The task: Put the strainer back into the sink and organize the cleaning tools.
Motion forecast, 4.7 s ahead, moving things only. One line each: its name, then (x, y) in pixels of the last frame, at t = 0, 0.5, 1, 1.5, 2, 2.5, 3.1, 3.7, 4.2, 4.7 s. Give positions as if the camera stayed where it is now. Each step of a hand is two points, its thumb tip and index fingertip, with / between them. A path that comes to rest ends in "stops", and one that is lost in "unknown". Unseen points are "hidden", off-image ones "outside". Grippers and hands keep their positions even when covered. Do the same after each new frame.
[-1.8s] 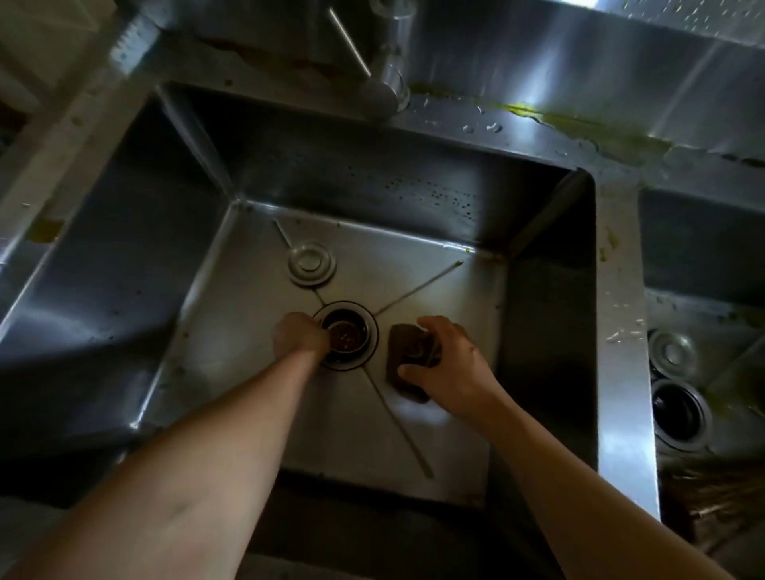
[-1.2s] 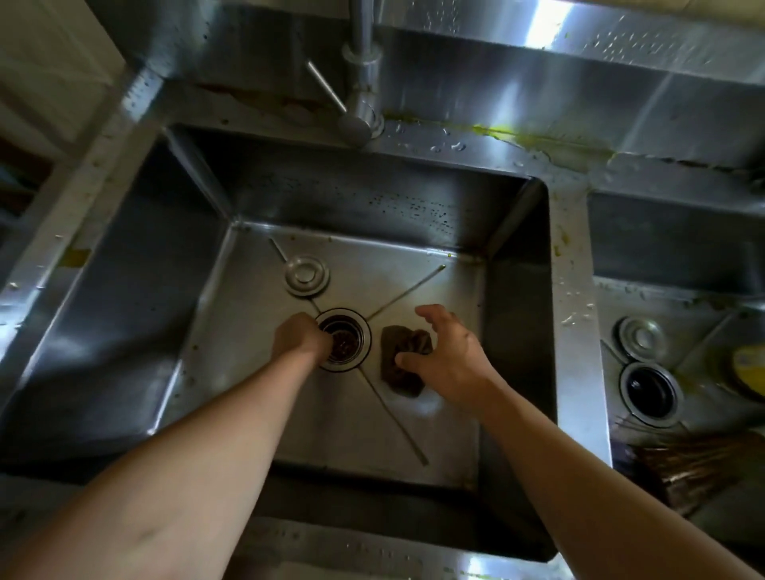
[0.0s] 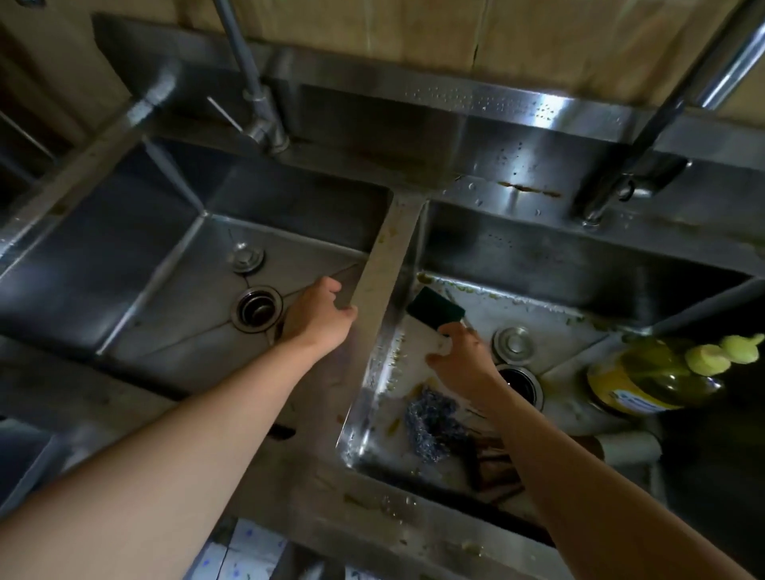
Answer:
brown dishcloth: (290, 319) (313, 315) (309, 324) (313, 336) (299, 285) (405, 234) (485, 336) (498, 322) (497, 312) (492, 337)
left hand: (353, 301)/(336, 284) (315, 304)/(307, 294) (305, 319)/(294, 305) (292, 324)/(298, 312) (280, 276)/(278, 259) (383, 218)/(385, 205) (474, 316)/(468, 312) (496, 326)/(489, 305) (436, 333)/(426, 305) (426, 330)/(417, 304)
right hand: (428, 354)/(440, 324) (396, 304)/(404, 283) (312, 284)/(322, 245) (316, 276)/(320, 246) (353, 268)/(355, 237) (451, 259)/(467, 225) (555, 333)/(556, 308) (542, 340)/(544, 317) (471, 326)/(474, 298) (444, 312)/(447, 292)

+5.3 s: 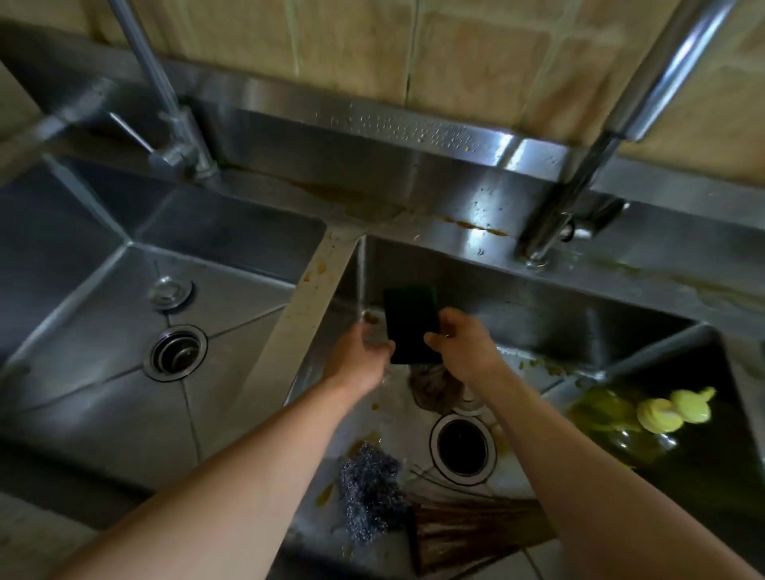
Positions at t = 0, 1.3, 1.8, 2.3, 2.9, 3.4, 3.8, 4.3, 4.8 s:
green scouring pad: (412, 324) (478, 364) (509, 368) (511, 370) (495, 363) (502, 372) (499, 371) (487, 354) (386, 392)
left hand: (391, 342)/(377, 324) (459, 366)/(468, 333) (487, 363)/(496, 358) (482, 368)/(499, 365) (478, 360)/(479, 348) (471, 373)/(486, 364) (471, 375)/(485, 368) (454, 359)/(461, 347) (375, 394)/(369, 367)
right hand: (426, 333)/(430, 332) (482, 369)/(473, 341) (506, 370)/(508, 356) (506, 371)/(505, 359) (503, 364)/(502, 332) (503, 368)/(503, 364) (497, 367)/(498, 361) (482, 358)/(483, 333) (420, 457)/(418, 412)

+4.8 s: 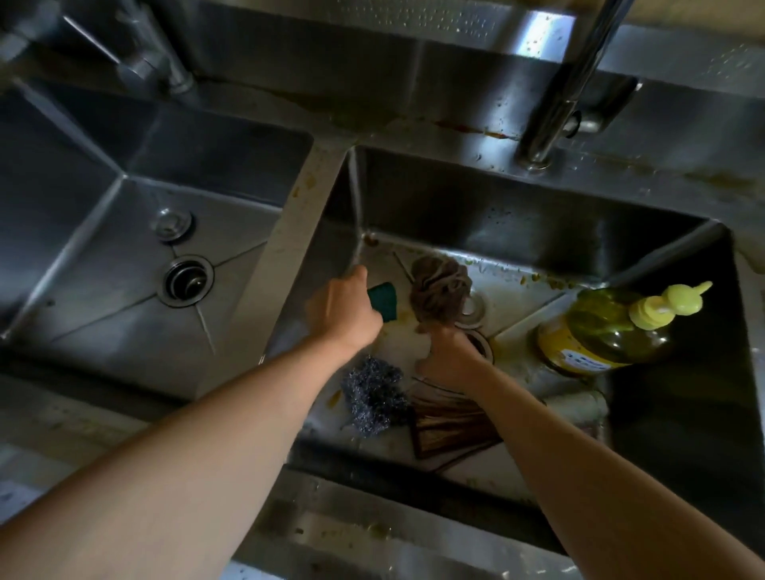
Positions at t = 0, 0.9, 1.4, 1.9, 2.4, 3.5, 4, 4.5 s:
green scouring pad: (380, 303) (361, 287) (380, 289) (376, 289) (384, 295) (342, 297) (36, 237) outside
steel wool scrubber: (377, 396) (392, 341) (451, 321) (443, 299) (458, 304) (437, 302) (145, 191) hidden
left hand: (369, 305)/(363, 281) (349, 282)/(333, 263) (365, 281)/(359, 261) (359, 281)/(356, 260) (369, 283)/(367, 264) (323, 294)/(321, 271) outside outside
right hand: (415, 361)/(415, 324) (387, 336)/(391, 307) (461, 314)/(447, 298) (443, 307)/(445, 263) (464, 315)/(469, 269) (445, 305)/(449, 234) (246, 210)/(238, 120) outside

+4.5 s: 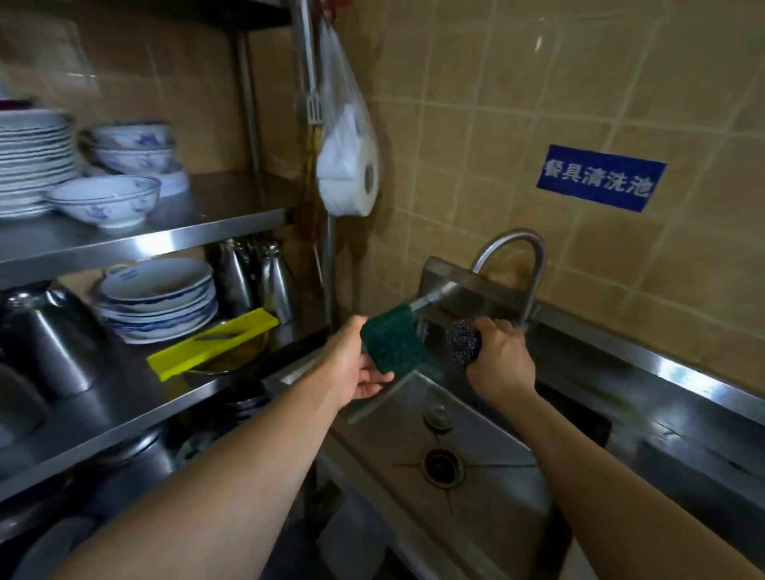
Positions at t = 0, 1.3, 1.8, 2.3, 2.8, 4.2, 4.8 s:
green scouring pad: (393, 341) (210, 189) (217, 177) (242, 172) (261, 150) (264, 175) (264, 175)
steel wool scrubber: (463, 341) (248, 167) (247, 172) (254, 181) stops
left hand: (364, 322)/(385, 342) (182, 168)/(203, 187) (190, 159)/(208, 178) (212, 152)/(231, 172) (212, 143)/(232, 163) (286, 215)/(293, 221) (421, 329)/(426, 336)
right hand: (471, 360)/(474, 322) (261, 183)/(256, 158) (261, 190)/(257, 167) (258, 144)/(258, 157) (266, 151)/(267, 144) (324, 222)/(328, 203) (468, 371)/(493, 336)

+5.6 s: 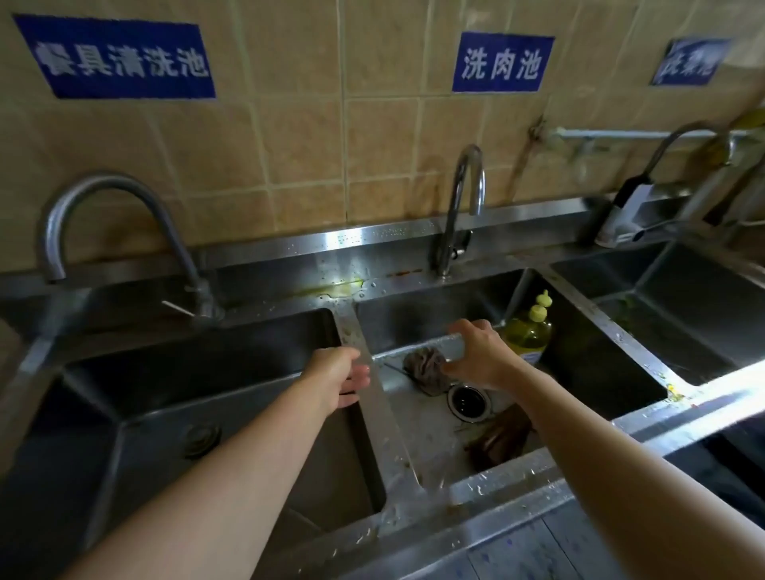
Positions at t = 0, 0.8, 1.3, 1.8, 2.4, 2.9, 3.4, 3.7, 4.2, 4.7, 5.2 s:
bamboo pot brush: (506, 434) (506, 434) (513, 422) (502, 423) (470, 342) (463, 299) (457, 321) (456, 329) (459, 331) (456, 341) (453, 333)
yellow dish soap pump bottle: (526, 338) (526, 338) (526, 338) (526, 338) (526, 338) (526, 338) (526, 338) (526, 338) (521, 346) (517, 349) (512, 349)
left hand: (355, 354)/(362, 356) (522, 383)/(515, 388) (542, 412)/(518, 396) (525, 421)/(498, 405) (497, 338)/(476, 310) (487, 293)/(461, 267) (483, 315)/(456, 294) (482, 319)/(454, 295) (486, 319)/(457, 299) (483, 329)/(458, 307) (483, 322)/(456, 300)
right hand: (440, 366)/(447, 326) (563, 368)/(554, 351) (569, 367)/(553, 354) (565, 360)/(551, 344) (556, 328)/(533, 313) (542, 301)/(525, 283) (532, 317)/(514, 299) (540, 321)/(521, 306) (539, 317)/(555, 303) (537, 306)/(545, 308) (533, 294)/(536, 294)

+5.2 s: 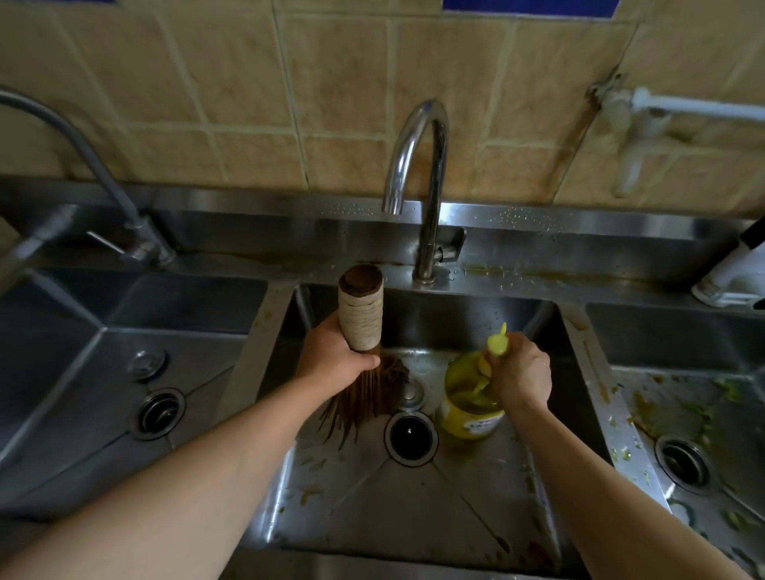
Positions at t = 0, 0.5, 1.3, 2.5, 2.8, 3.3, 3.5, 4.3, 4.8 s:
bamboo pot brush: (359, 356) (302, 357) (272, 352) outside outside outside outside outside outside
yellow dish soap pump bottle: (473, 396) (430, 376) (414, 373) outside outside outside outside outside outside
left hand: (380, 360)/(363, 318) (326, 360)/(299, 328) (299, 343)/(260, 309) outside outside outside outside outside outside
right hand: (490, 341)/(502, 342) (438, 308)/(454, 307) (403, 299)/(421, 294) outside outside outside outside outside outside

